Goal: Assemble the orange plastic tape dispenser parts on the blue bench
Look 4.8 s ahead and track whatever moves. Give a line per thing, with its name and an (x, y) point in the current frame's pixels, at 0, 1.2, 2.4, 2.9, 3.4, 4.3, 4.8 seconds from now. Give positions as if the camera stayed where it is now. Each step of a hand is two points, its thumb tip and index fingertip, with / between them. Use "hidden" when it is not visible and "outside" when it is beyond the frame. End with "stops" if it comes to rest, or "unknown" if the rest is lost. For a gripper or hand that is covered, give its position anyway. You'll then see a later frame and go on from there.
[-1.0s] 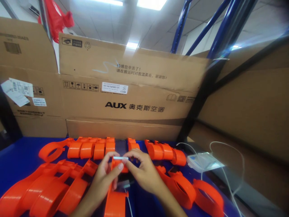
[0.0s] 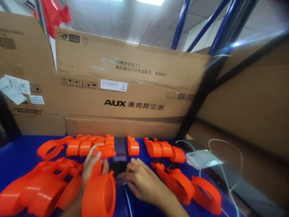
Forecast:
orange tape dispenser frame: (99, 186) (145, 145) (144, 149) stops
orange tape dispenser frame: (154, 149) (154, 149) (152, 142) (158, 130) (120, 182) (122, 176) (123, 178)
small black plastic plate: hidden hidden hidden (157, 111) (118, 148) stops
left hand: (103, 150)/(106, 148) (120, 157)/(121, 158) (128, 167)/(130, 171) (125, 164)/(127, 164) (111, 155)/(116, 152) (115, 155)/(114, 151) (117, 156)/(117, 152)
right hand: (129, 178)/(125, 182) (145, 143)/(146, 137) (159, 145)/(155, 139) (163, 141)/(161, 126) (121, 201)/(119, 170) (126, 162)/(125, 162) (125, 162)/(123, 165)

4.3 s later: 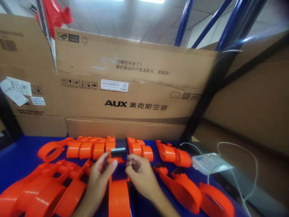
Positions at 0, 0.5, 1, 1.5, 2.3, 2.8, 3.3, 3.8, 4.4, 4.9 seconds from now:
orange tape dispenser frame: (119, 190) (119, 191) (112, 192) (104, 193) (118, 197) (115, 197) (119, 194) (113, 196) (120, 199) (113, 201)
small black plastic plate: (119, 152) (119, 152) (113, 151) (107, 151) (119, 161) (116, 159) (117, 160) (116, 159) (118, 163) (116, 163)
right hand: (127, 166)/(126, 166) (126, 166)/(124, 169) (128, 171)/(124, 170) (124, 174)/(121, 176) (129, 171)/(124, 156) (127, 170)/(123, 154) (130, 170)/(123, 156) (128, 171)/(123, 158) (131, 170)/(124, 163) (144, 161)/(141, 160)

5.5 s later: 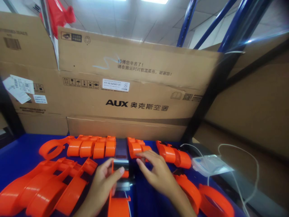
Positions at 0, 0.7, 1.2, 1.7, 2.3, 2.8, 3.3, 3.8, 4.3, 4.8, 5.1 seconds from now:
orange tape dispenser frame: (118, 200) (112, 196) (108, 194) (112, 196) (112, 196) (120, 202) (119, 200) (103, 194) (108, 190) (120, 161) (160, 138)
small black plastic plate: (121, 165) (133, 154) (126, 167) (126, 168) (126, 168) hidden hidden hidden hidden hidden hidden
small silver blade strip: hidden hidden (110, 152) (115, 156) (115, 156) (124, 164) (127, 161) (123, 183) (126, 184) hidden hidden
right hand: (140, 160)/(136, 157) (138, 159)/(135, 152) (132, 169)/(129, 167) (133, 167)/(128, 165) (133, 167)/(127, 167) (129, 164)/(127, 165) (133, 161)/(132, 163) (130, 177)/(127, 180) (131, 181)/(127, 182) (133, 176)/(132, 154) (163, 143)/(168, 136)

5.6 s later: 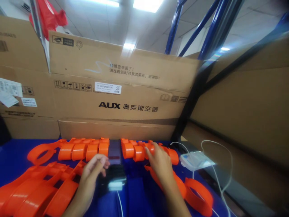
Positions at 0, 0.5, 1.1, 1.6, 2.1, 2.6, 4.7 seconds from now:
orange tape dispenser frame: (172, 184) (172, 184) (171, 192) (175, 184) (111, 183) (105, 190) hidden
small black plastic plate: hidden hidden hidden hidden (107, 146) (111, 151) hidden
left hand: (104, 158)/(108, 159) (108, 158)/(110, 162) (110, 161)/(113, 164) (113, 165)/(115, 168) (103, 162)/(108, 158) (105, 157)/(107, 153) unknown
right hand: (148, 146)/(151, 143) (158, 141)/(156, 142) (166, 179)/(168, 178) (174, 172)/(176, 166) (108, 187)/(114, 176) (119, 157)/(119, 166) (138, 172)/(136, 174)

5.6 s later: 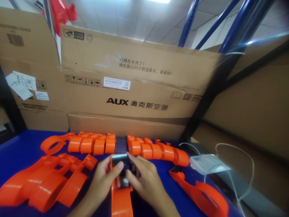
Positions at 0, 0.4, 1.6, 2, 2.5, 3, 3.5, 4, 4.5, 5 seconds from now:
orange tape dispenser frame: (121, 196) (118, 197) (118, 194) (119, 197) (111, 196) (113, 196) (111, 196) (101, 190) (106, 192) (114, 195)
small black plastic plate: (120, 159) (118, 160) (117, 159) (120, 162) (116, 160) (118, 162) (125, 159) (120, 165) (118, 170) hidden
small silver blade strip: hidden hidden hidden hidden hidden hidden (112, 156) (103, 148) (108, 152) (124, 157)
left hand: (123, 162)/(123, 165) (121, 160)/(119, 170) (123, 162)/(122, 163) (123, 163)/(124, 168) (117, 158)/(119, 164) (120, 160)/(121, 163) (116, 156)/(119, 158) (101, 148)/(111, 150) (109, 154)/(113, 152) (123, 163)/(125, 162)
right hand: (129, 167)/(126, 153) (128, 170)/(123, 154) (130, 170)/(123, 155) (129, 172)/(125, 164) (149, 154)/(148, 157) (145, 155)/(145, 157) (131, 163)/(127, 156) (122, 168)/(119, 164) (121, 166)/(120, 167) (126, 158)/(125, 160)

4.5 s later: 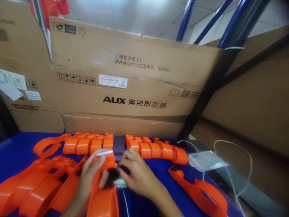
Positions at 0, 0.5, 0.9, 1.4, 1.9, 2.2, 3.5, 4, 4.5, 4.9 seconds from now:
orange tape dispenser frame: (103, 196) (112, 200) (112, 200) (113, 190) (115, 181) (116, 174) outside stops
orange tape dispenser frame: (204, 195) (204, 195) (204, 195) (204, 195) (204, 195) (204, 195) (204, 195) (184, 190) (161, 184) (115, 188)
small silver blade strip: (105, 153) (122, 157) (124, 155) (120, 182) (122, 179) hidden hidden hidden hidden hidden
left hand: (106, 155)/(111, 153) (121, 164)/(122, 162) (117, 161)/(117, 154) unknown
right hand: (119, 167)/(118, 168) (123, 158)/(123, 161) (127, 155)/(126, 158) (125, 174)/(125, 177) (126, 173)/(121, 168) (121, 193)/(118, 162) unknown

